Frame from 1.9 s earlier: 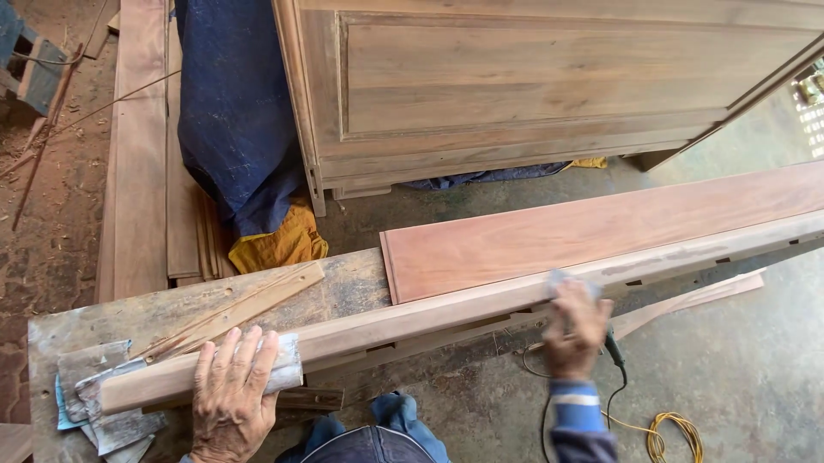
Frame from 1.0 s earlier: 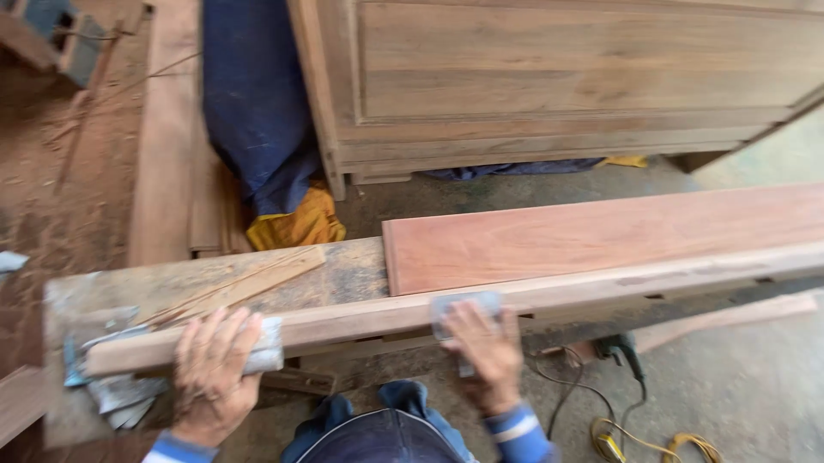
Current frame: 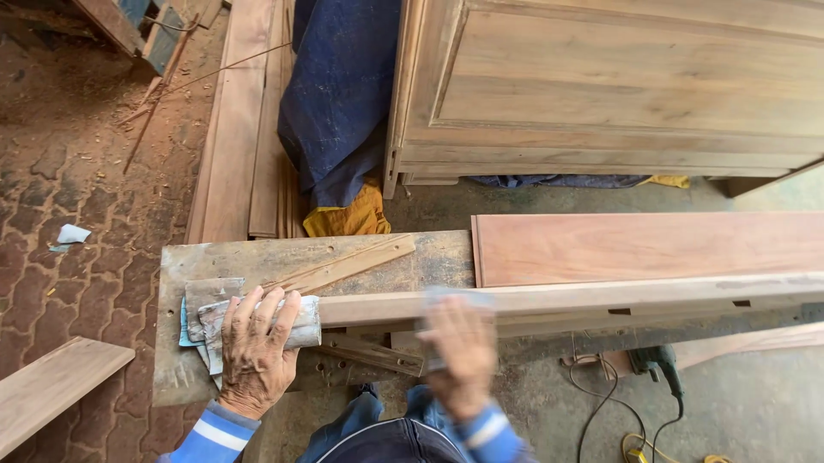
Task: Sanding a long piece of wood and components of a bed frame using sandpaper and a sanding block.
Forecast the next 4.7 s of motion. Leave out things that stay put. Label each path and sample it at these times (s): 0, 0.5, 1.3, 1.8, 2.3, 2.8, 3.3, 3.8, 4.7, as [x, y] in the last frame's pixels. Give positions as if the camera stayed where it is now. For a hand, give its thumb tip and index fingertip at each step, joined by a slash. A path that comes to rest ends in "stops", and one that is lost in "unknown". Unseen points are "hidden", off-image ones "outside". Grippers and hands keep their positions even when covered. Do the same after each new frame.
light blue-grey sandpaper sheet: [457, 306] [501, 303] [661, 283] [451, 293] [341, 307] [340, 306] [320, 299] [352, 304] [354, 290]
worn folded grey-white sandpaper: [299, 322] [297, 319] [291, 316] [299, 313] [259, 319] [249, 310] [245, 305] [237, 308] [250, 297]
left hand: [296, 334]/[295, 294] [289, 336]/[291, 294] [297, 328]/[288, 288] [289, 331]/[294, 288] [267, 338]/[255, 297] [252, 323]/[258, 298] [247, 318]/[266, 305] [238, 318]/[262, 302] [253, 308]/[267, 297]
right hand: [430, 326]/[425, 311] [474, 320]/[466, 312] [644, 293]/[632, 292] [444, 337]/[437, 303] [316, 347]/[308, 315] [314, 334]/[308, 311] [305, 333]/[288, 312] [356, 341]/[327, 318] [382, 331]/[343, 329]

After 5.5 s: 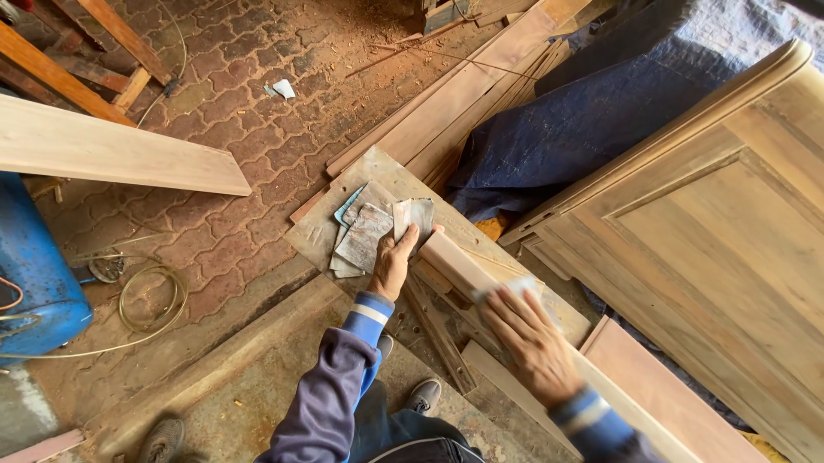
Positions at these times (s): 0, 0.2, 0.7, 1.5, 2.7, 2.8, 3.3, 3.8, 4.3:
light blue-grey sandpaper sheet: [512, 292] [462, 249] [461, 241] [528, 319] [482, 278] [450, 251] [522, 365] outside outside
worn folded grey-white sandpaper: [413, 220] [412, 220] [410, 218] [416, 223] [411, 225] [407, 216] [415, 210] [473, 275] [500, 302]
left hand: [413, 232]/[419, 228] [411, 226]/[427, 226] [410, 226]/[424, 229] [413, 228]/[416, 231] [413, 228]/[433, 233] [405, 229]/[423, 236] [417, 220]/[430, 218] [454, 276]/[494, 250] [479, 320]/[518, 279]
right hand: [503, 327]/[481, 297] [473, 292]/[435, 257] [451, 288]/[423, 249] [499, 351]/[487, 319] [461, 309]/[446, 264] [426, 287]/[423, 238] [510, 389]/[530, 366] outside [655, 457]/[672, 440]

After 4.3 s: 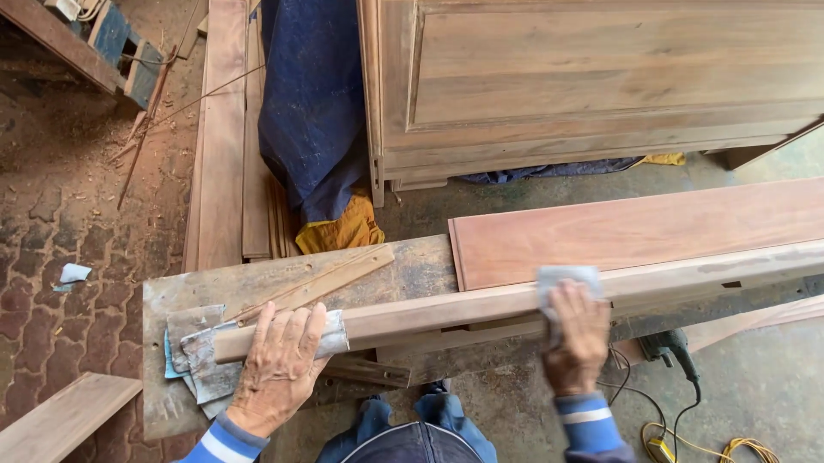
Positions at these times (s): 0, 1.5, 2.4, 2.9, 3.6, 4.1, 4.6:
light blue-grey sandpaper sheet: [568, 286] [321, 317] [341, 317] [284, 329] [341, 312] [333, 310] [359, 317]
worn folded grey-white sandpaper: [328, 333] [236, 322] [240, 318] [234, 319] [224, 326] [232, 320] [219, 325]
left hand: [330, 360]/[319, 306] [235, 329]/[252, 309] [239, 325]/[250, 306] [236, 327]/[248, 307] [223, 328]/[257, 318] [231, 323]/[257, 312] [210, 332]/[249, 320]
right hand: [535, 313]/[530, 294] [341, 351]/[306, 340] [369, 354]/[331, 345] [322, 367]/[274, 357] [361, 352]/[324, 352] [358, 347]/[325, 351] [380, 348]/[340, 343]

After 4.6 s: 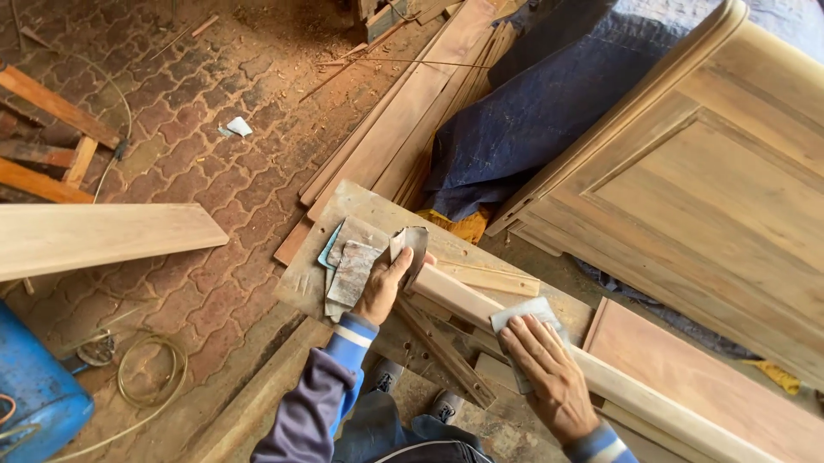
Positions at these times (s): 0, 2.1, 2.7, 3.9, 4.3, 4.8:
light blue-grey sandpaper sheet: [525, 320] outside outside [516, 323] [571, 375] [732, 427]
worn folded grey-white sandpaper: [409, 247] hidden [500, 327] [463, 271] [464, 276] [515, 325]
left hand: [406, 247]/[426, 259] [558, 418]/[592, 420] [506, 320]/[531, 322] [470, 286]/[468, 253] [469, 295]/[470, 256] [499, 344]/[537, 328]
right hand: [519, 357]/[504, 330] outside outside [486, 356]/[491, 327] [549, 399]/[526, 373] [719, 425]/[732, 410]

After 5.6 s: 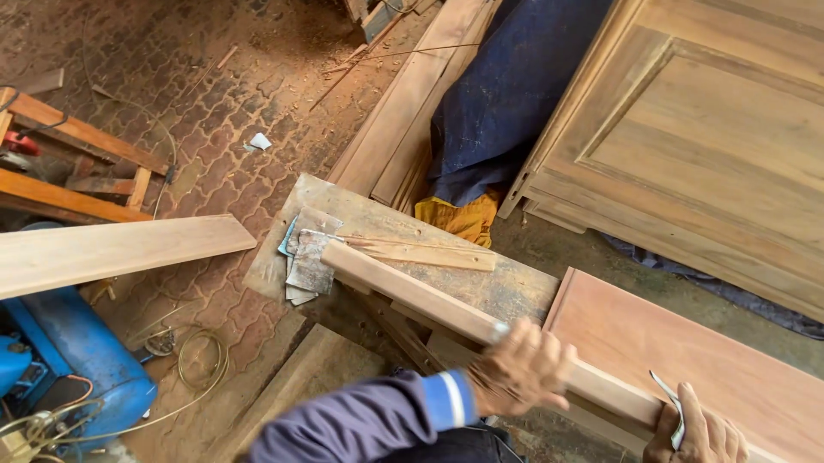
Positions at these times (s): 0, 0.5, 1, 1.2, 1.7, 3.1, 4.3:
light blue-grey sandpaper sheet: [669, 405] [672, 404] [478, 314] [447, 303] [402, 276] [402, 267] [447, 315]
worn folded grey-white sandpaper: [500, 332] [376, 276] [379, 255] [371, 252] [336, 243] [337, 221] [326, 232]
left hand: [552, 402]/[535, 355] [448, 342]/[433, 300] [386, 259]/[384, 253] [373, 257]/[364, 251] [338, 277]/[344, 238] [335, 225]/[350, 230] [319, 233]/[331, 200]
right hand: [671, 404]/[684, 396] [678, 408]/[685, 400] [466, 349]/[457, 316] [451, 340]/[433, 308] [412, 313]/[390, 281] [416, 322]/[386, 299] [425, 331]/[433, 308]

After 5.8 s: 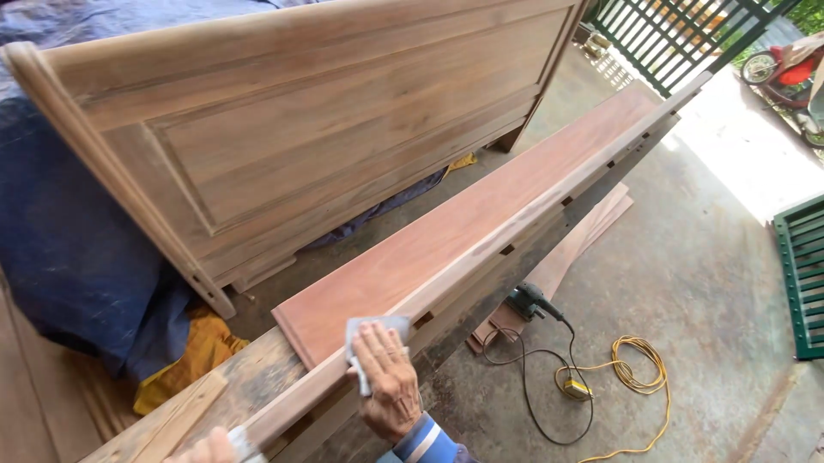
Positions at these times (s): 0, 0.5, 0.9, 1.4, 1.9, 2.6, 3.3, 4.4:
light blue-grey sandpaper sheet: [376, 334] [546, 190] [586, 155] [599, 147] [608, 140] [545, 192] [525, 219] [546, 201]
worn folded grey-white sandpaper: [243, 445] [444, 285] [436, 291] [420, 303] [420, 302] [449, 281] [456, 277] [459, 275]
left hand: [223, 430]/[213, 424] [442, 302]/[420, 263] [448, 294]/[418, 273] [432, 304]/[404, 287] [431, 301]/[405, 287] [463, 286]/[433, 260] [469, 282]/[437, 261] [473, 284]/[442, 260]
right hand: [362, 363]/[358, 334] [537, 202]/[531, 194] [574, 169]/[568, 164] [589, 159]/[581, 157] [600, 148]/[596, 144] [534, 208]/[532, 190] [532, 235]/[522, 224] [541, 225]/[536, 206]

